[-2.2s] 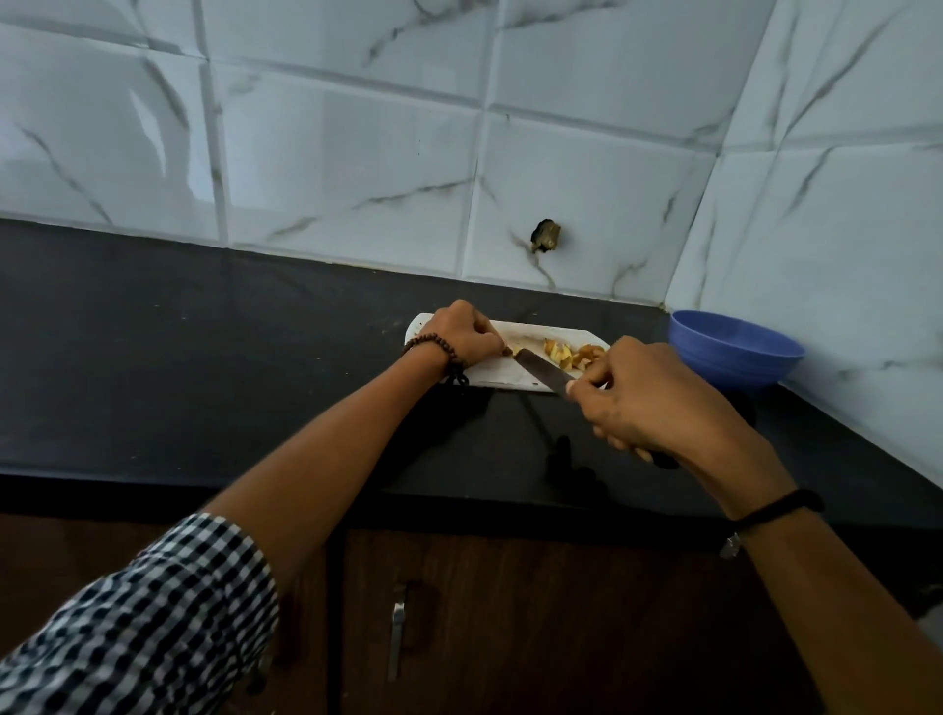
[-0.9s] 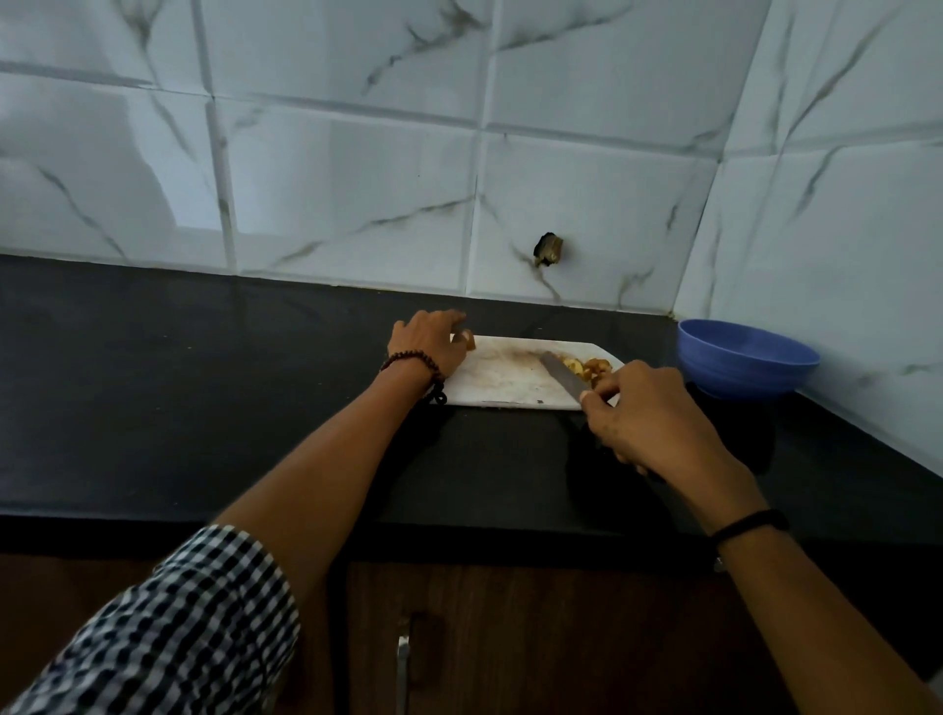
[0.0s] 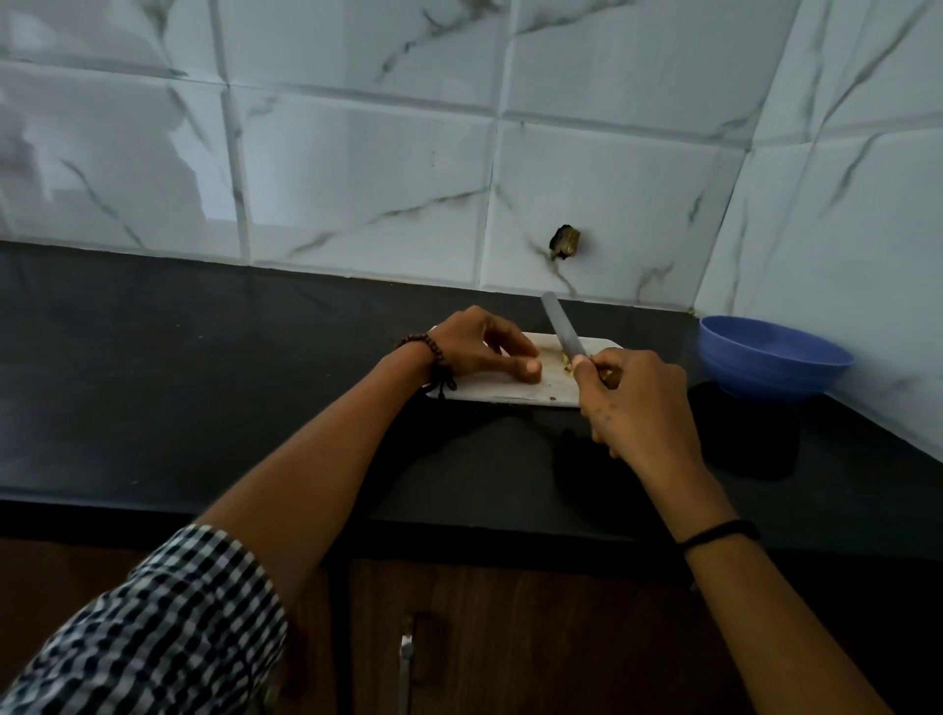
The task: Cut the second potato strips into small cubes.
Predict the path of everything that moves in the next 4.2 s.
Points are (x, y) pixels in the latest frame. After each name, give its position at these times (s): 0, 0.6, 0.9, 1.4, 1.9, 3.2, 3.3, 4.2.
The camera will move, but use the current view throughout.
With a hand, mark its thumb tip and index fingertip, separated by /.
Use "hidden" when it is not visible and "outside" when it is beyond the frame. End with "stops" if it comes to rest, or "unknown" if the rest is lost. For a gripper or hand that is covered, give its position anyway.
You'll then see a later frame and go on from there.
black-handled kitchen knife: (581, 360) (570, 372) (565, 375) (544, 369) (542, 382) (571, 319) (557, 307) (549, 376)
small brown-skinned potato piece: (532, 367) (530, 365) (530, 365) (524, 368) (526, 369) (539, 345) (526, 330) (473, 339)
left hand: (536, 364)/(536, 357) (531, 372)/(516, 362) (525, 373)/(520, 361) (526, 373)/(521, 361) (521, 375)/(519, 361) (502, 325)/(503, 327) (484, 305)/(488, 309) (480, 313)/(476, 309)
right hand: (578, 353)/(575, 372) (565, 362)/(563, 362) (561, 367)/(557, 372) (538, 367)/(550, 360) (537, 393)/(540, 373) (542, 348)/(560, 339) (525, 334)/(546, 323) (527, 362)/(557, 397)

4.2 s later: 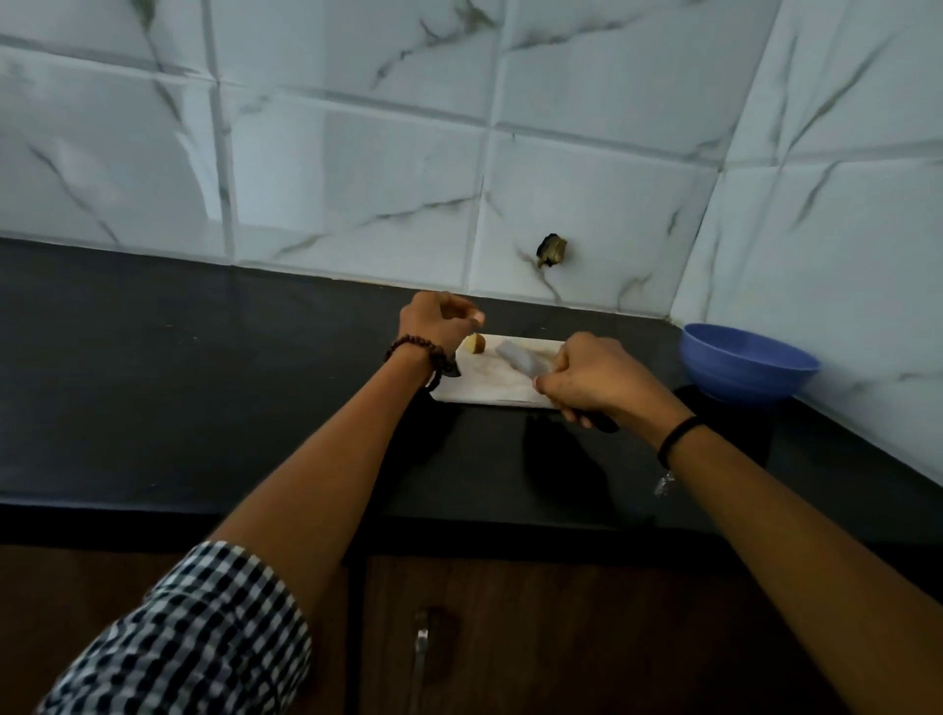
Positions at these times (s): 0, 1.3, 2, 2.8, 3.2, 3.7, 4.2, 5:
black-handled kitchen knife: (551, 379) (571, 387) (544, 370) (595, 395) (583, 391) (544, 370) (560, 359) (573, 377)
small brown-skinned potato piece: (473, 343) (535, 377) (532, 373) (527, 368) (523, 370) (520, 362) (517, 355) (535, 379)
left hand: (481, 318)/(476, 314) (532, 380)/(530, 367) (527, 376)/(528, 367) (522, 366)/(535, 358) (518, 368)/(531, 361) (524, 367)/(519, 361) (521, 369)/(520, 364) (531, 381)/(536, 370)
right hand: (530, 366)/(558, 399) (564, 381)/(573, 409) (551, 376)/(548, 360) (582, 387)/(595, 406) (577, 387)/(579, 416) (537, 350)/(539, 365) (553, 348)/(546, 362) (570, 372)/(576, 397)

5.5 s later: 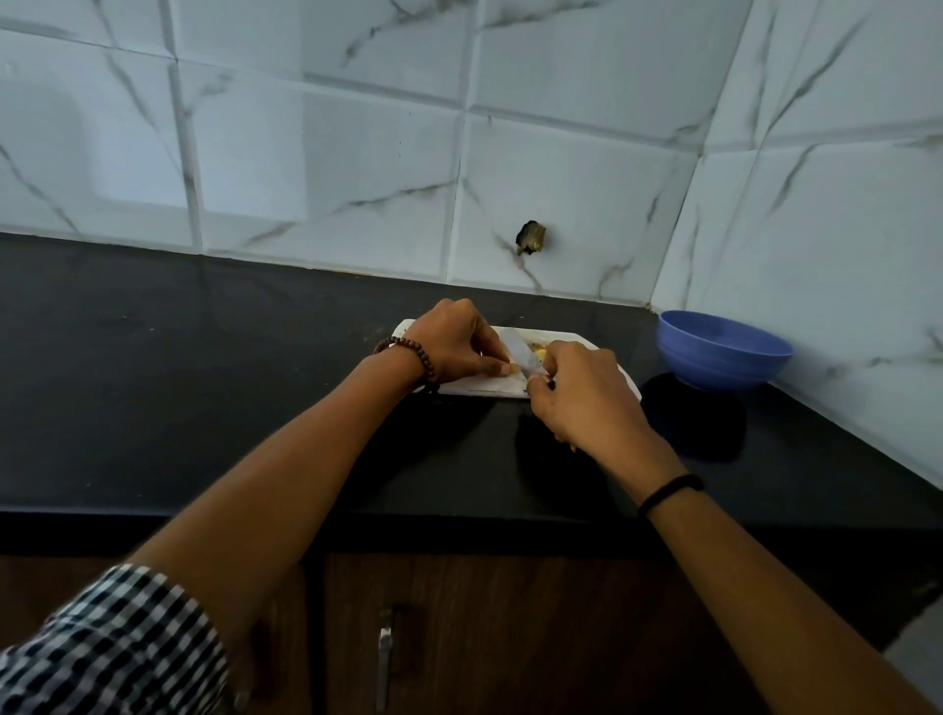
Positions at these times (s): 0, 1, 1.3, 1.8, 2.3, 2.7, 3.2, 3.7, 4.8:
black-handled kitchen knife: (541, 377) (554, 401) (571, 387) (546, 387) (530, 377) (562, 403) (546, 393) (583, 391) (552, 380)
small brown-skinned potato piece: (513, 369) (509, 365) (511, 366) (514, 367) (508, 362) (503, 358) (486, 338) hidden hidden
left hand: (508, 367)/(505, 359) (506, 367)/(503, 362) (507, 367)/(506, 360) (510, 364)/(507, 359) (510, 363)/(509, 357) (502, 354)/(502, 354) (477, 329)/(481, 327) (497, 338)/(505, 324) (498, 357)/(503, 340)
right hand: (530, 372)/(542, 372) (543, 404)/(552, 391) (549, 379)/(563, 375) (536, 388)/(544, 384) (531, 388)/(531, 368) (546, 400)/(558, 395) (530, 390)/(542, 389) (569, 388)/(577, 383) (537, 373)/(544, 374)

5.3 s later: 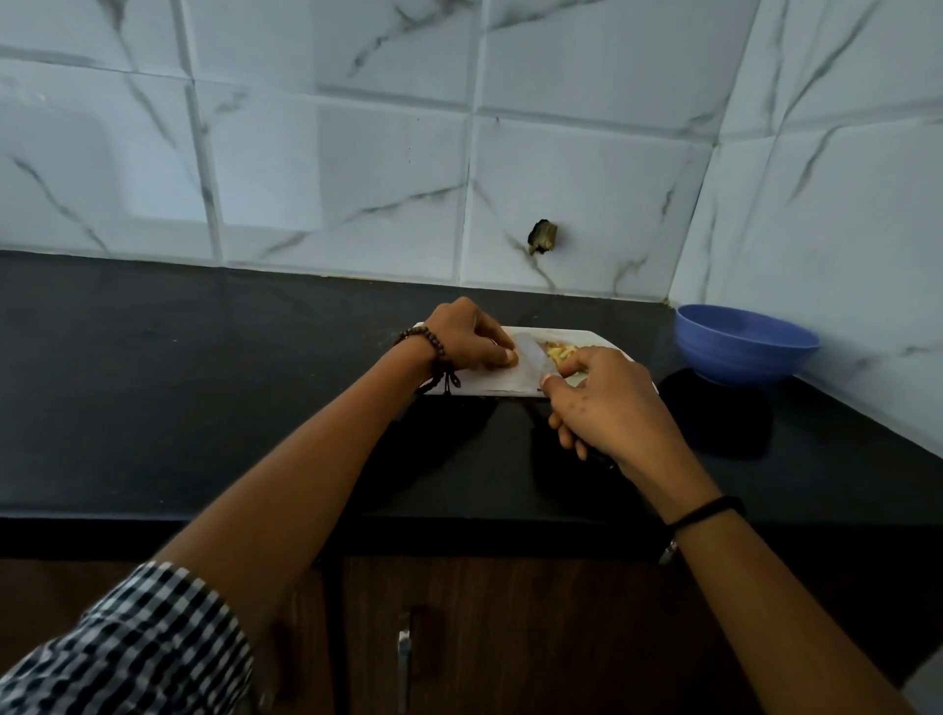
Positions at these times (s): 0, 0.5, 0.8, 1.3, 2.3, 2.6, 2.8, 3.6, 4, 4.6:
black-handled kitchen knife: (554, 380) (544, 372) (538, 368) (532, 368) (529, 373) (529, 376) (528, 385) (560, 385) (563, 381) (547, 323)
right hand: (545, 374)/(548, 375) (540, 370)/(538, 379) (529, 359)/(536, 374) (526, 354)/(535, 377) (522, 363)/(532, 378) (522, 369)/(531, 377) (525, 388)/(532, 389) (553, 375)/(556, 374) (559, 375)/(557, 373) (537, 342)/(542, 336)

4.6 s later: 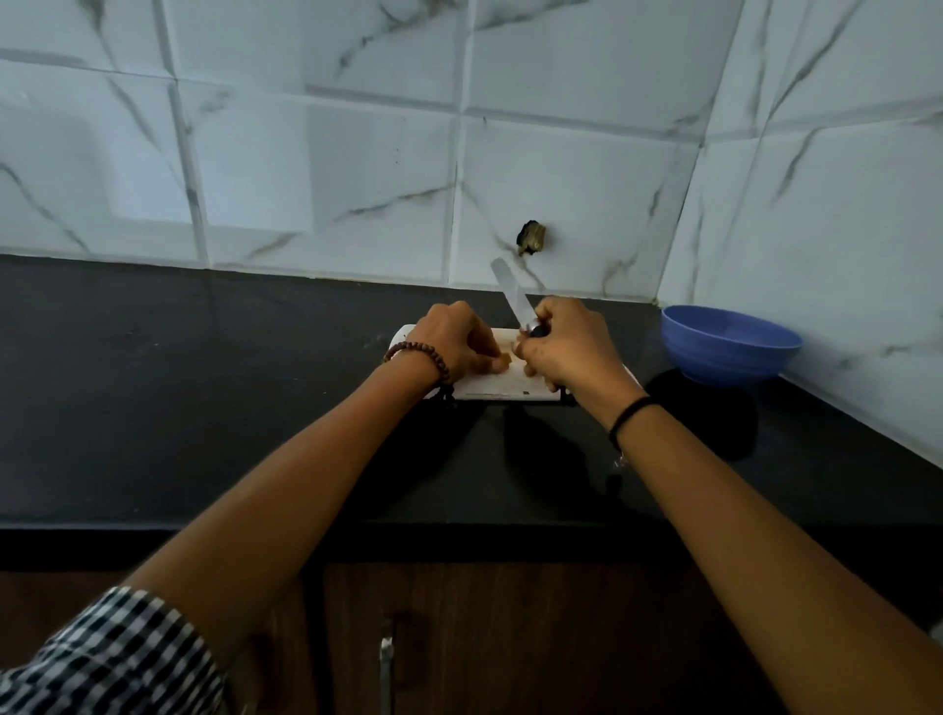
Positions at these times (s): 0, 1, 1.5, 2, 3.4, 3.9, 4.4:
black-handled kitchen knife: (532, 324) (528, 365) (519, 357) (518, 356) (509, 364) (501, 379) (558, 374)
right hand: (522, 344)/(527, 338) (523, 360)/(508, 346) (519, 355)/(499, 357) (513, 355)/(511, 363) (506, 369)/(503, 363) (502, 397)/(505, 379) (547, 373)/(545, 369)

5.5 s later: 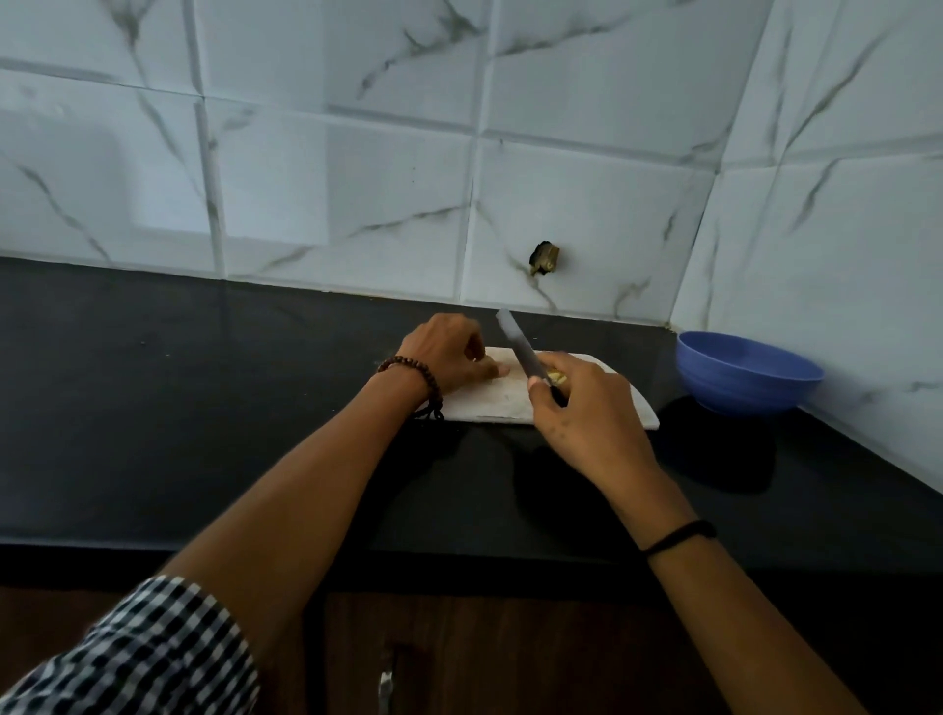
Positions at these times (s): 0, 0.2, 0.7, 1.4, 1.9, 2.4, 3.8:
black-handled kitchen knife: (542, 379) (549, 373) (547, 383) (539, 387) (533, 384) (522, 394) (522, 358)
small brown-skinned potato piece: (500, 369) (511, 378) (508, 382) (512, 384) (513, 384) (509, 383) (492, 371)
left hand: (506, 365)/(478, 359) (517, 377)/(492, 367) (506, 385)/(499, 375) (511, 385)/(501, 377) (509, 388)/(506, 375) (507, 389)/(502, 374) (485, 365)/(487, 366)
right hand: (535, 375)/(530, 353) (542, 370)/(541, 344) (543, 379)/(536, 362) (534, 381)/(527, 354) (532, 385)/(526, 386) (524, 398)/(533, 403) (513, 392)/(520, 375)

